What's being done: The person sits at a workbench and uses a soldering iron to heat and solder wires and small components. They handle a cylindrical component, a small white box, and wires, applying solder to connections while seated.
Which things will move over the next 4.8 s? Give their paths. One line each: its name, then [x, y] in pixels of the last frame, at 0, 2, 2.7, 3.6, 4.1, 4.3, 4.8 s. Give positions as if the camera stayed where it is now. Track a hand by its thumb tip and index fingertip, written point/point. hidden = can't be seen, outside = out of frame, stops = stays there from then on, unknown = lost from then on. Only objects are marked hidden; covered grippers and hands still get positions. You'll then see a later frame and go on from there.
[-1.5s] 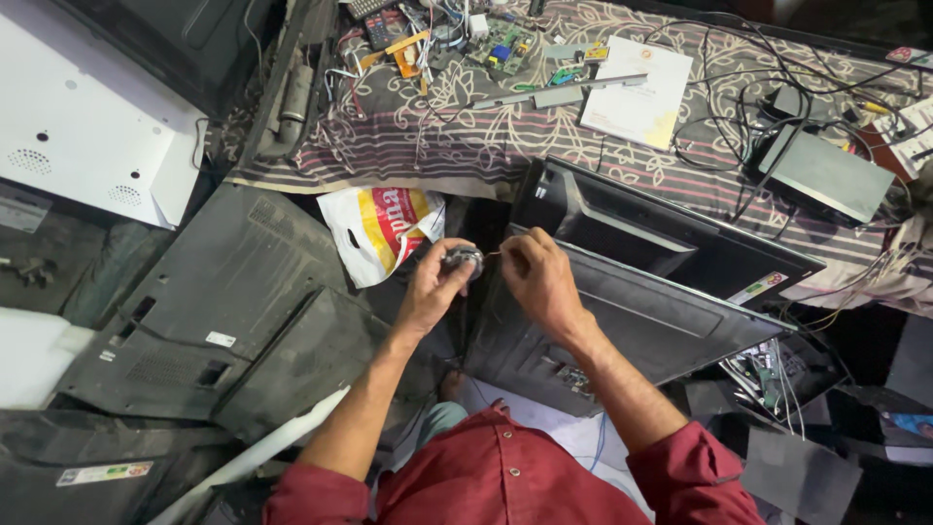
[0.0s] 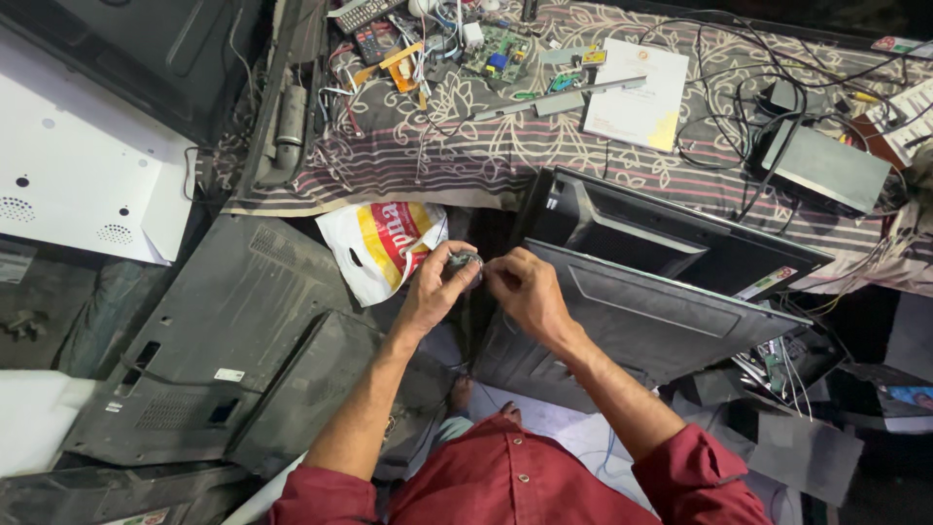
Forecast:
small cylindrical metal component: [461, 264] [476, 53] hidden hidden hidden hidden hidden
left hand: [476, 268]/[475, 255] [499, 44]/[502, 54] [598, 482]/[607, 485] outside outside outside outside
right hand: [493, 276]/[491, 267] [543, 371]/[541, 380] [599, 486]/[582, 477] outside outside outside outside

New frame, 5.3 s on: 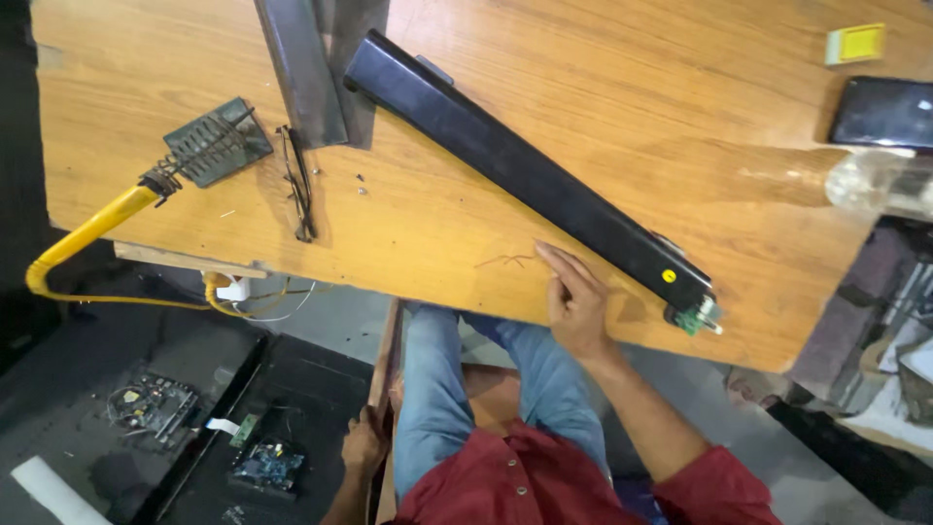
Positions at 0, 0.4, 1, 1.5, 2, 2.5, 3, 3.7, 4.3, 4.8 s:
thin red wire: [496, 261] [496, 261] [496, 261] [503, 226] [515, 212] [507, 211] [496, 211] [288, 238] [209, 297] [334, 280]
yellow soldering iron: [128, 206] [128, 206] [128, 206] [128, 206] [128, 206] [128, 206] [128, 206] [128, 206] [112, 210] [525, 299]
brown plastic armchair: [488, 401] [480, 376] [360, 401] [360, 401] [360, 401] [360, 401] [360, 401] [360, 401] [360, 401] hidden
left hand: [389, 417]/[370, 403] [362, 415]/[347, 401] [359, 316]/[356, 309] [464, 199]/[469, 189] [477, 178]/[476, 154] [512, 144]/[516, 130] [509, 146]/[513, 134] [304, 187]/[301, 177] [230, 245]/[224, 233] [355, 210]/[352, 201]
right hand: [556, 271]/[543, 248] [552, 279]/[553, 262] [535, 216]/[541, 206] [544, 176]/[552, 168] [546, 168]/[553, 165] [530, 165]/[535, 159] [517, 155]/[519, 142] [312, 118]/[315, 95] [163, 94]/[159, 80] [546, 239]/[556, 216]

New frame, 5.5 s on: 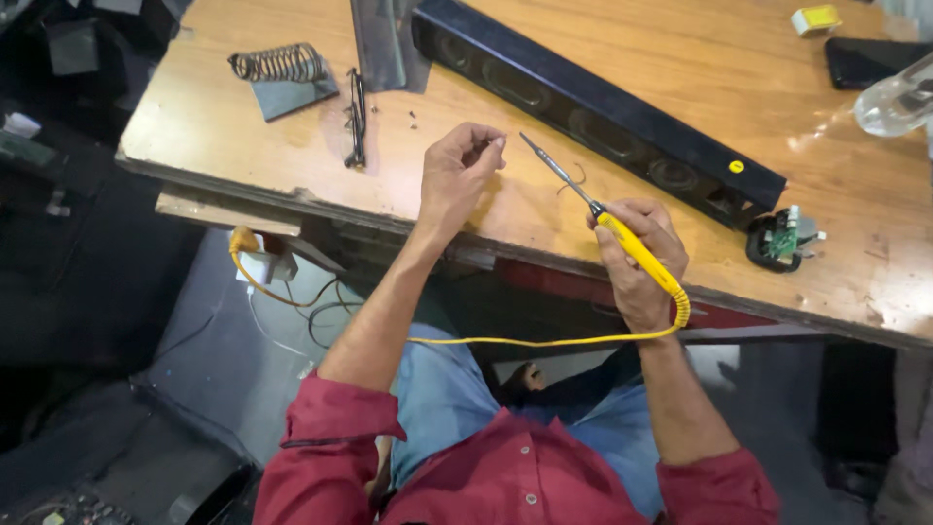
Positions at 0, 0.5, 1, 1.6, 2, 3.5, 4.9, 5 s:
thin red wire: [506, 137] [506, 141] [503, 140] [501, 140] [500, 138] [499, 141] [519, 151] [518, 152]
yellow soldering iron: [618, 233] [603, 247] [590, 252] [583, 250] [582, 252] [579, 254] [550, 156] [547, 158]
right hand: [601, 230]/[607, 209] [587, 242]/[593, 220] [576, 244]/[581, 223] [567, 240]/[572, 221] [563, 238]/[570, 220] [559, 243]/[565, 223] [529, 175]/[526, 150] [528, 173]/[524, 150]

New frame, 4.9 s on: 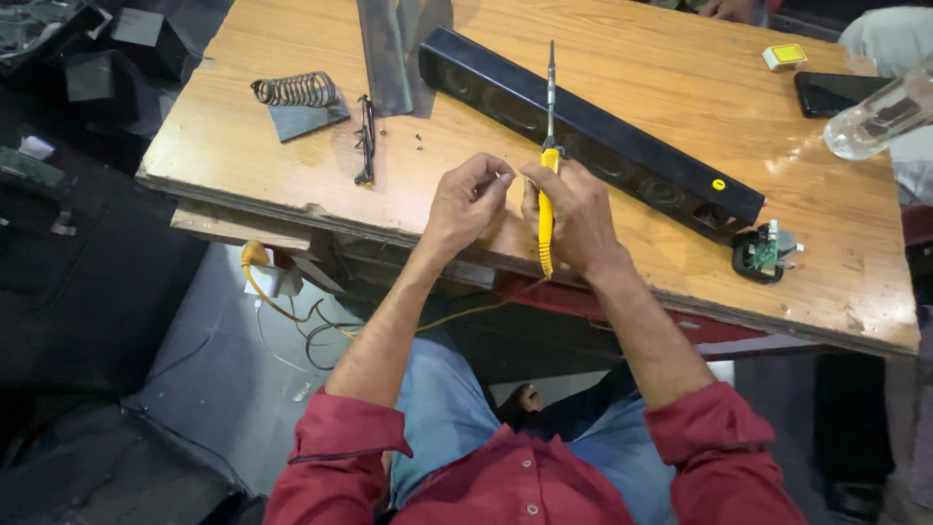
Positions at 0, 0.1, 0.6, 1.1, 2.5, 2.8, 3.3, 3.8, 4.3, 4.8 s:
thin red wire: [516, 174] [515, 175] [516, 176] [517, 179] [511, 181] [510, 182] [508, 185] [471, 208] hidden hidden
yellow soldering iron: [548, 175] [546, 177] [545, 182] [541, 184] [552, 177] [563, 186] [556, 181] [511, 202] [573, 211] [658, 155]
left hand: [509, 179]/[508, 177] [510, 180]/[510, 178] [512, 181]/[510, 180] [512, 183]/[509, 181] [503, 187]/[508, 185] [524, 188]/[526, 191] [503, 188]/[502, 191] [463, 215]/[459, 210] [476, 206]/[474, 202] [407, 166]/[402, 165]
right hand: [526, 196]/[523, 172] [525, 194]/[521, 172] [526, 191]/[523, 172] [523, 197]/[521, 180] [519, 193]/[529, 176] [533, 189]/[541, 174] [523, 189]/[530, 176] [478, 211]/[488, 201] [536, 221]/[551, 203] [617, 174]/[652, 139]

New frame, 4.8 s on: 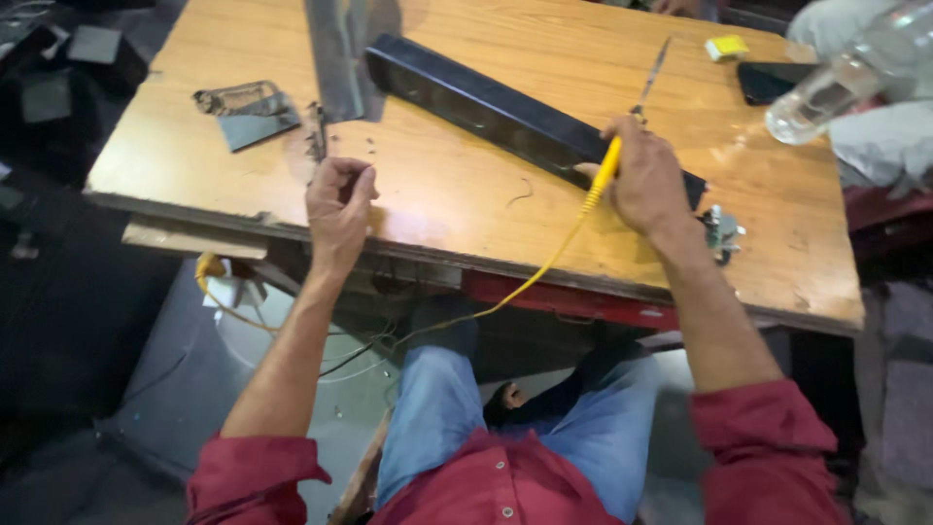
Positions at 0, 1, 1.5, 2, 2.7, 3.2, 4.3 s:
yellow soldering iron: [617, 149] [629, 154] [636, 180] [643, 204] [565, 180] [540, 179] [449, 255]
left hand: [371, 172]/[367, 171] [127, 357]/[128, 364] [92, 459]/[92, 460] [157, 440]/[157, 441] [358, 250]/[357, 240] [470, 182]/[471, 180] [440, 292]/[443, 291]
right hand: [579, 169]/[610, 134] [602, 164]/[613, 136] unknown

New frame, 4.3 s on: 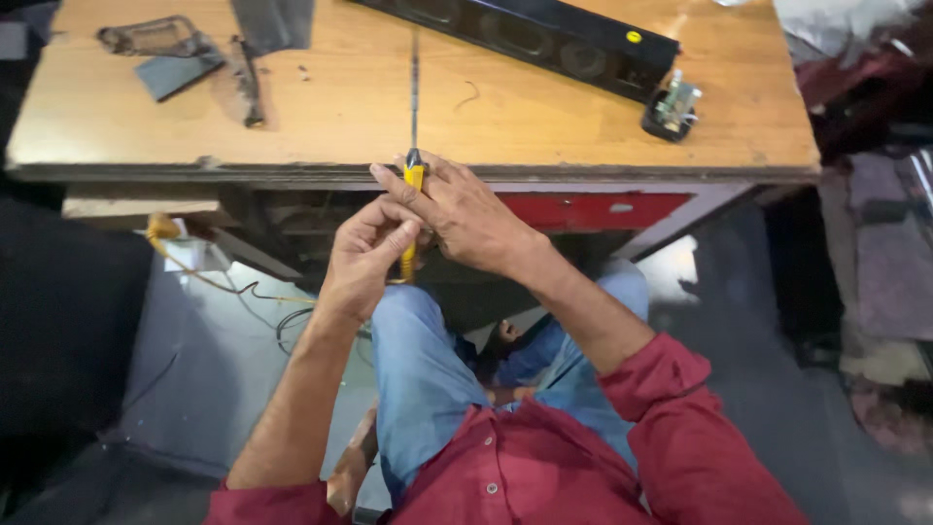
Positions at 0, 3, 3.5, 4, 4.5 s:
yellow soldering iron: [413, 187] hidden hidden [377, 101] [413, 77]
right hand: [424, 227]/[377, 167] [554, 245]/[564, 245] [557, 240]/[566, 237] [400, 230]/[406, 226] [327, 188]/[330, 181]

